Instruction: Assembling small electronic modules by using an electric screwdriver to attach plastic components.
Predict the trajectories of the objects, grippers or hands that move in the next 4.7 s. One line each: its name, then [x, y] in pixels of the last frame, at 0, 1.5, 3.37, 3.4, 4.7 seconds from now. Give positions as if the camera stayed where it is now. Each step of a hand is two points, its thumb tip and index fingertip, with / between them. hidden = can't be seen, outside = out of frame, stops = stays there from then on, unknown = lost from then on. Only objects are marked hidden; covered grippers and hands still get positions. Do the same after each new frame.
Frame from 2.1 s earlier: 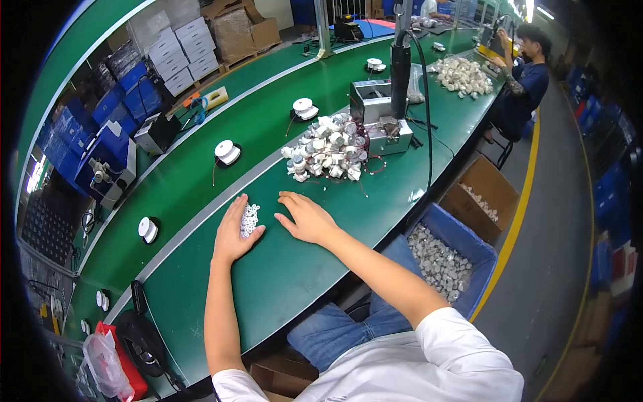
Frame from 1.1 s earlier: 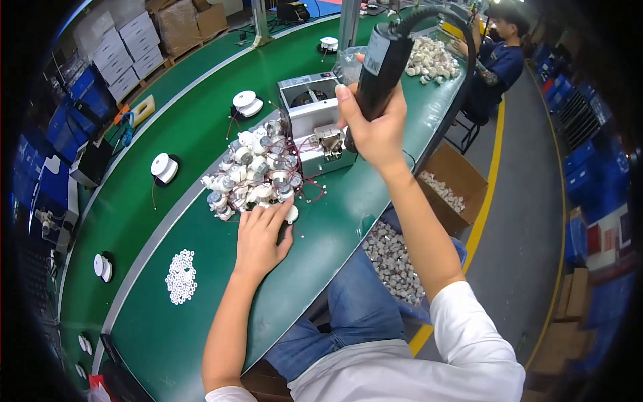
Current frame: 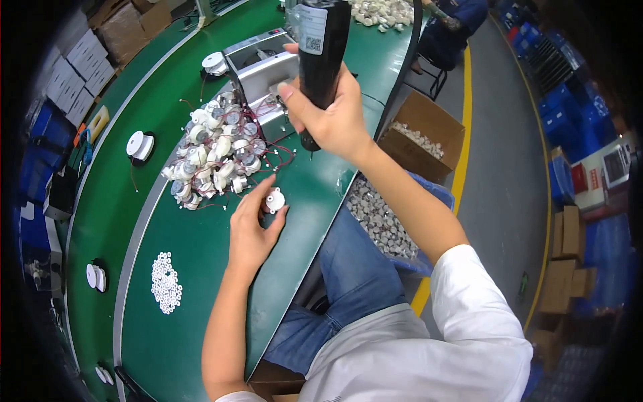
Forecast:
black electric screwdriver: [320, 68] [242, 125] [177, 69] stops
left hand: [283, 209]/[271, 177] [295, 207]/[278, 193] [303, 305]/[299, 267] [304, 304]/[302, 268] [293, 211]/[267, 184]
right hand: [281, 90]/[292, 48] [221, 170]/[218, 120] [339, 208]/[357, 201] [337, 205]/[357, 198] [406, 202]/[403, 198]

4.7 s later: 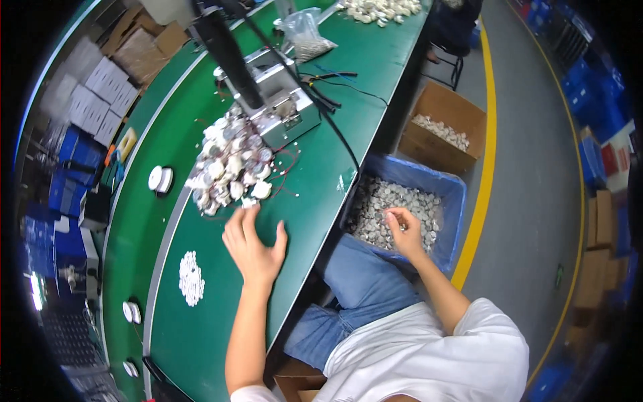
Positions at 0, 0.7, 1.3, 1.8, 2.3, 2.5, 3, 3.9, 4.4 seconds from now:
black electric screwdriver: [229, 58] [229, 58] [275, 42] [260, 58] [253, 54] [262, 45] [279, 127] [299, 10] [305, 20]
white round wired module: [261, 189] [261, 189] [271, 208] [276, 206] [274, 208] [274, 208] [274, 209] stops
white round wired module: [249, 202] [253, 214] [259, 219] [262, 222] [260, 223] [261, 223] [260, 224] stops
left hand: [278, 226]/[255, 205] [268, 217]/[252, 193] [278, 212]/[268, 195] [286, 216]/[273, 194] [283, 218]/[272, 200] [283, 218]/[271, 200] unknown
right hand: [388, 214]/[386, 210] [225, 98]/[258, 43] [239, 64]/[259, 52] [235, 80]/[251, 63] [226, 69]/[243, 55] [228, 63]/[248, 47] [254, 152]/[255, 114] [278, 4]/outside [271, 11]/outside

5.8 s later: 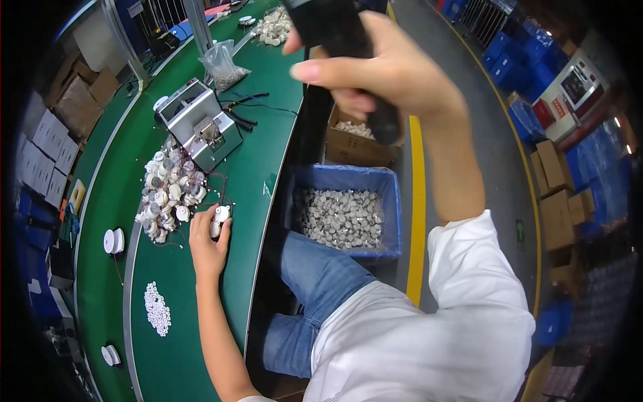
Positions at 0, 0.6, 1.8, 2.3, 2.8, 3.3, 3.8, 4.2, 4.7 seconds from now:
black electric screwdriver: [344, 45] [204, 63] [197, 138] [188, 150] [188, 153] [176, 108] [188, 143] [196, 143] [205, 139]
left hand: [226, 222]/[216, 208] [233, 226]/[220, 210] [237, 216]/[225, 205] stops
right hand: [303, 86]/[295, 63] [174, 79]/[191, 67] [175, 165]/[177, 144] [174, 188]/[175, 167] [173, 189]/[167, 163] [190, 41]/[139, 84] [193, 112]/[162, 140] [205, 112]/[170, 139] [220, 107]/[179, 133]

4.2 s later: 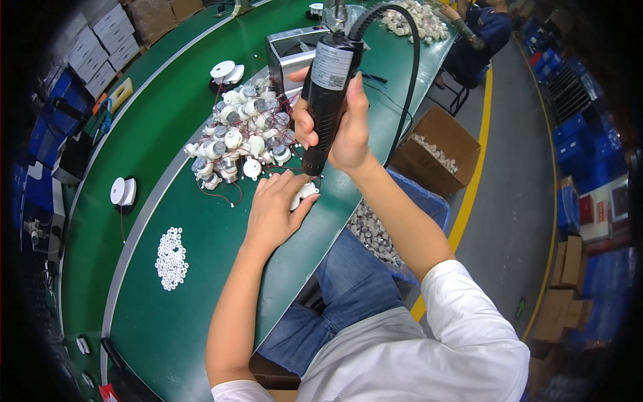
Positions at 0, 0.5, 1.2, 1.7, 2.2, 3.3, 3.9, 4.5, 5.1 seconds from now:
black electric screwdriver: [327, 100] [341, 102] [347, 104] [349, 105] [351, 106] [297, 107] [299, 111] [342, 24] [339, 21]
left hand: [313, 198]/[309, 180] [313, 198]/[309, 182] [312, 199]/[308, 182] [312, 199]/[307, 182] [313, 198]/[308, 182] [314, 199]/[303, 185] [316, 198]/[302, 187] [310, 205]/[290, 178] [312, 205]/[292, 179]
right hand: [364, 73]/[288, 79] [382, 77]/[303, 77] [391, 84]/[315, 76] [391, 87]/[315, 80] [397, 86]/[316, 81] [317, 85]/[269, 104] [321, 95]/[272, 121] [303, 26]/[315, 33] [303, 27]/[317, 24]

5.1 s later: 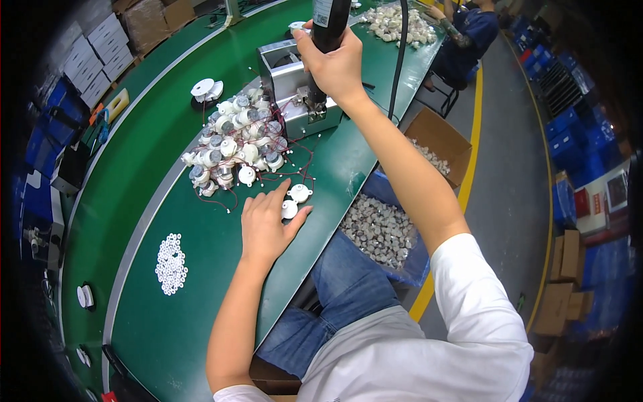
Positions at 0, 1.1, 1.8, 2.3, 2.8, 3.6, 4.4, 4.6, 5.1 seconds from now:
black electric screwdriver: [327, 30] [277, 124] [295, 108] [293, 113] [290, 117] [249, 140] [326, 102] [393, 71] [429, 62]
white round wired module: [299, 193] [299, 193] [299, 193] [299, 193] [299, 193] [299, 193] [315, 203] [386, 218] hidden
left hand: [307, 209]/[287, 184] [312, 214]/[291, 204] [294, 202]/[284, 194] [291, 199]/[286, 195] [297, 202]/[285, 194] [307, 215]/[286, 206] [328, 208]/[312, 192] [387, 227]/[380, 208] [317, 131]/[306, 127]
right hand: [293, 38]/[306, 34] [238, 144]/[244, 127] [253, 117]/[260, 102] unknown

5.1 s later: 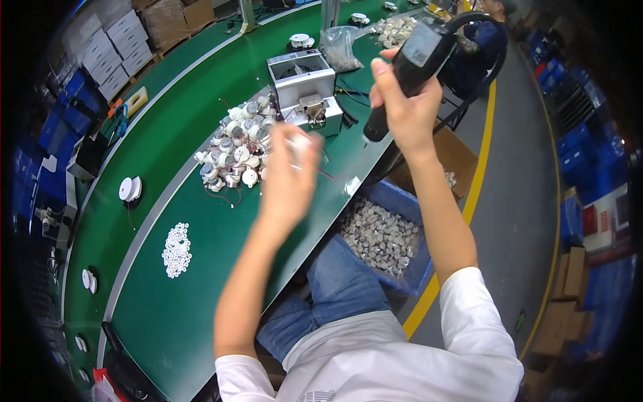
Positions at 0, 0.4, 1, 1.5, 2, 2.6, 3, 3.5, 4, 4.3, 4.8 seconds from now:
black electric screwdriver: [409, 75] [389, 87] [356, 109] [377, 68] [316, 52] [342, 102] [356, 115] [363, 125] [322, 147] [307, 152] [284, 166]
white round wired module: [299, 144] [211, 101] [264, 205] [286, 221] [285, 208] [311, 219] [317, 218] [314, 210] [307, 221] [310, 224] [310, 230]
white round wired module: hidden hidden hidden hidden [272, 221] [303, 229] [302, 228] [301, 227] [296, 239] [297, 241] [301, 243]
left hand: [309, 139]/[301, 134] [225, 101]/[223, 108] [261, 216]/[254, 202] [295, 212]/[293, 202] [300, 212]/[293, 197] [315, 228]/[317, 210] [322, 223]/[320, 198] [317, 217]/[314, 201] [312, 228]/[299, 218] [318, 232]/[304, 224] [320, 236]/[304, 232]
right hand: [373, 65]/[380, 57] [356, 83]/[366, 72] [318, 115]/[330, 102] [345, 55]/[356, 48] [286, 57]/[301, 49] [305, 107]/[319, 93] [317, 122]/[329, 105] [322, 136]/[335, 116] [276, 170]/[284, 140] [263, 181]/[270, 147] [248, 202]/[255, 180]

